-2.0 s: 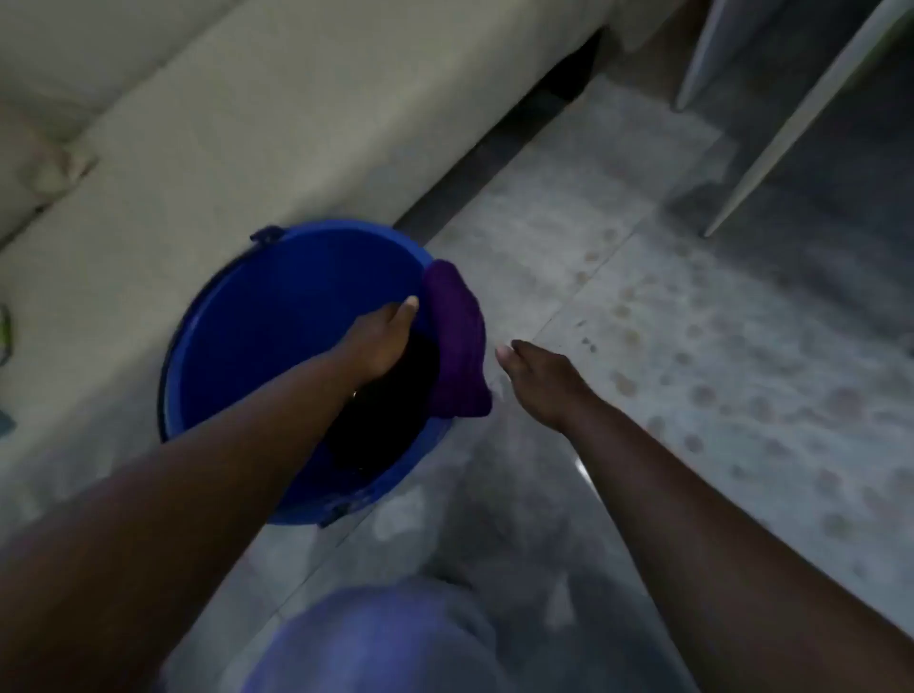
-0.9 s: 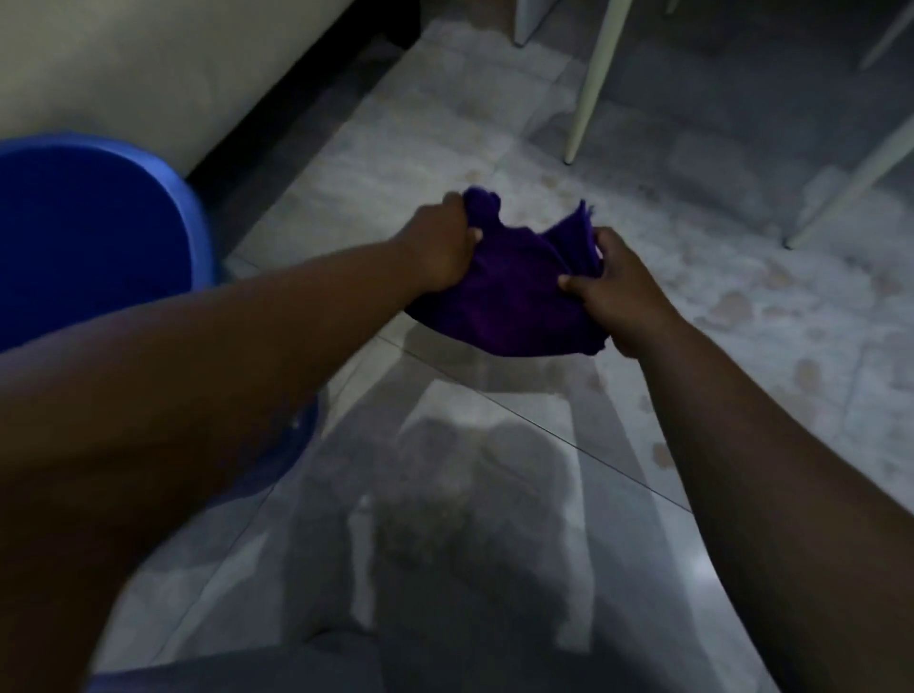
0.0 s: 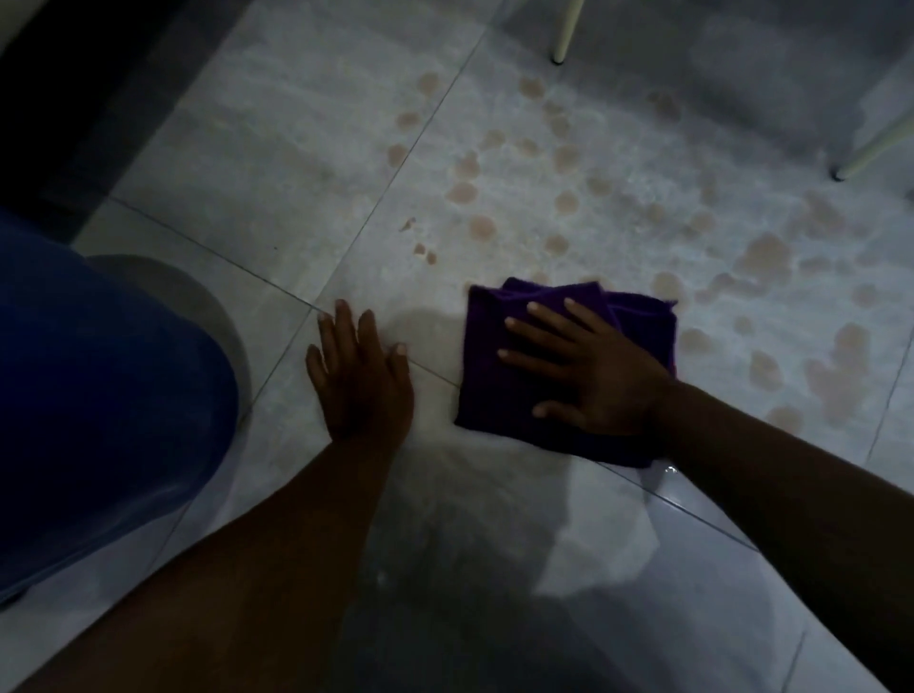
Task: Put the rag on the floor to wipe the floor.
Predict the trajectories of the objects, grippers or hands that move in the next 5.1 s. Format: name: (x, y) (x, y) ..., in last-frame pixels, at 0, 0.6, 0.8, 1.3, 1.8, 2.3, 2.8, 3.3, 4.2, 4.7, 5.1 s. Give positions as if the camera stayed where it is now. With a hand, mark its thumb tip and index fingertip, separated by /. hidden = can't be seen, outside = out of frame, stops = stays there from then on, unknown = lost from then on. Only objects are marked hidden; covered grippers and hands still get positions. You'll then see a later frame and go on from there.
purple rag: (564, 372) (459, 276) (537, 345) (372, 183) (515, 142) (505, 298) (597, 153) (451, 98) (647, 148) (583, 270) (700, 164)
left hand: (400, 348)/(367, 318) (387, 339)/(342, 311) (390, 340)/(337, 314) (407, 335)/(347, 314) (410, 341)/(347, 314) (405, 339)/(348, 314) (458, 243)/(401, 211) (457, 242)/(400, 212) (454, 249)/(397, 215) (454, 245)/(398, 209) (461, 245)/(402, 210)
right hand: (536, 405)/(509, 351) (399, 306)/(394, 254) (495, 386)/(469, 339) (314, 208)/(310, 160) (474, 165)/(467, 125) (461, 330)/(444, 285) (542, 161)/(547, 114) (405, 119)/(397, 70) (603, 175)/(594, 129) (552, 302)/(532, 250) (637, 166)/(668, 115)

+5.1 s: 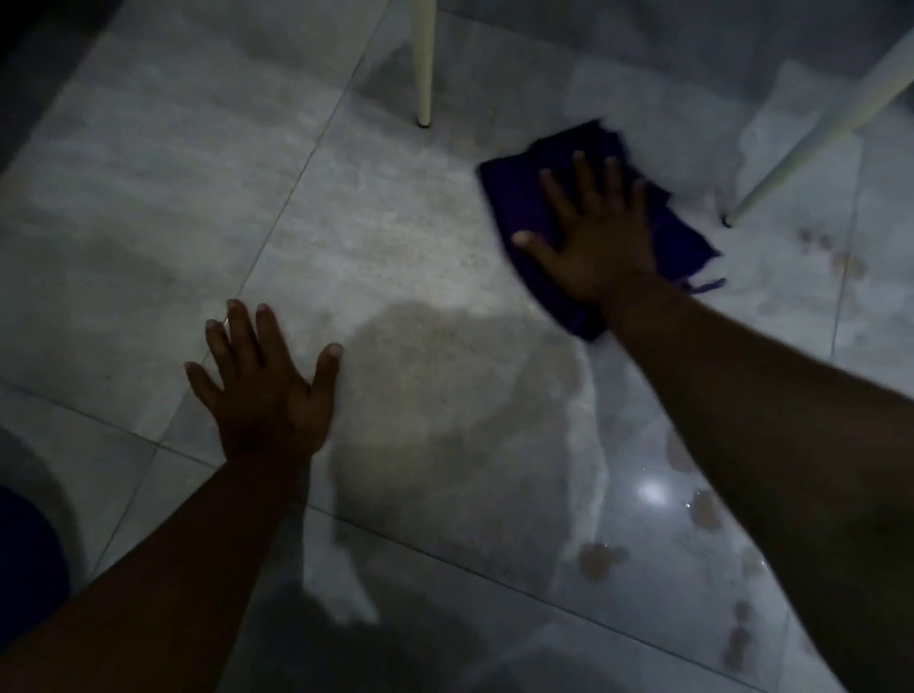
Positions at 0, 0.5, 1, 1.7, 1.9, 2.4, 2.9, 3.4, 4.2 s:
purple rag: (588, 226) (709, 451) (711, 655) (816, 662) outside (745, 435) (863, 257) (765, 370) (793, 309)
left hand: (333, 348)/(263, 312) (342, 355)/(262, 313) (519, 463)/(490, 391) (574, 429)/(555, 377) (587, 379)/(559, 322) (587, 377)/(562, 315) (593, 374)/(566, 310) stops
right hand: (521, 235)/(549, 174) (656, 496)/(634, 410) outside/(638, 622) outside/(737, 614) (853, 505)/(865, 419) (692, 472)/(682, 394) (783, 249)/(818, 196) (693, 380)/(704, 312) (745, 318)/(750, 259)

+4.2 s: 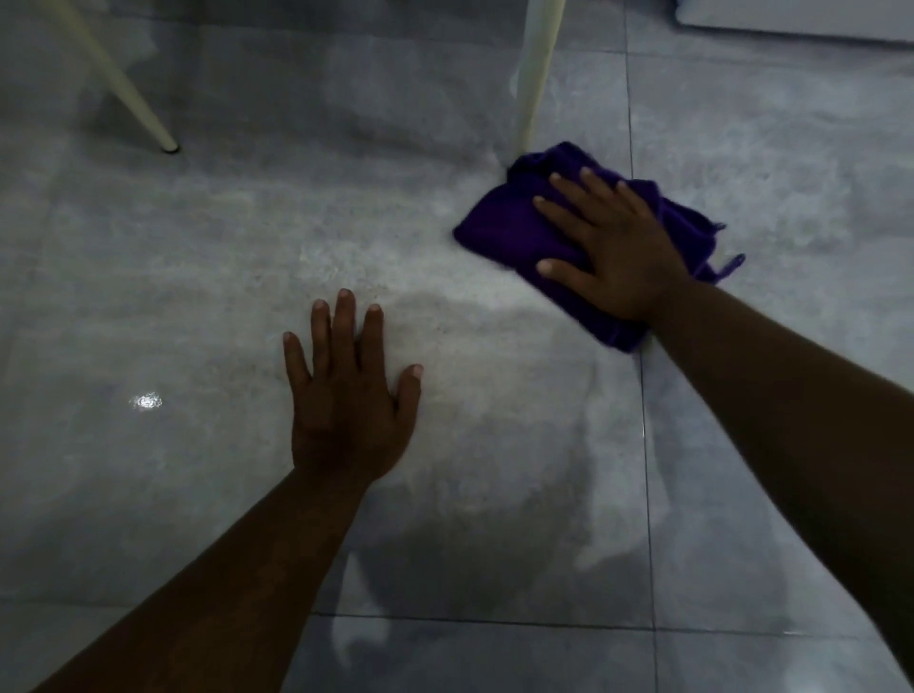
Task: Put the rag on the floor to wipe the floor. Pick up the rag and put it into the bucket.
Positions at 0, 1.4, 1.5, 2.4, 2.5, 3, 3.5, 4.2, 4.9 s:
purple rag: (586, 243) (706, 646) (804, 603) (653, 508) (580, 438) (466, 626) (126, 416) (677, 648) (532, 502)
left hand: (410, 368)/(366, 310) (403, 426)/(355, 339) (361, 466)/(314, 385) (25, 572)/outside (27, 575)/outside (31, 583)/outside outside (47, 583)/outside (442, 494)/(385, 460)
right hand: (541, 265)/(541, 204) outside/(629, 617) (748, 660)/(717, 553) (603, 563)/(567, 461) (515, 472)/(501, 382) outside/(397, 648) (37, 488)/(44, 396) outside/(598, 583) (501, 567)/(484, 458)

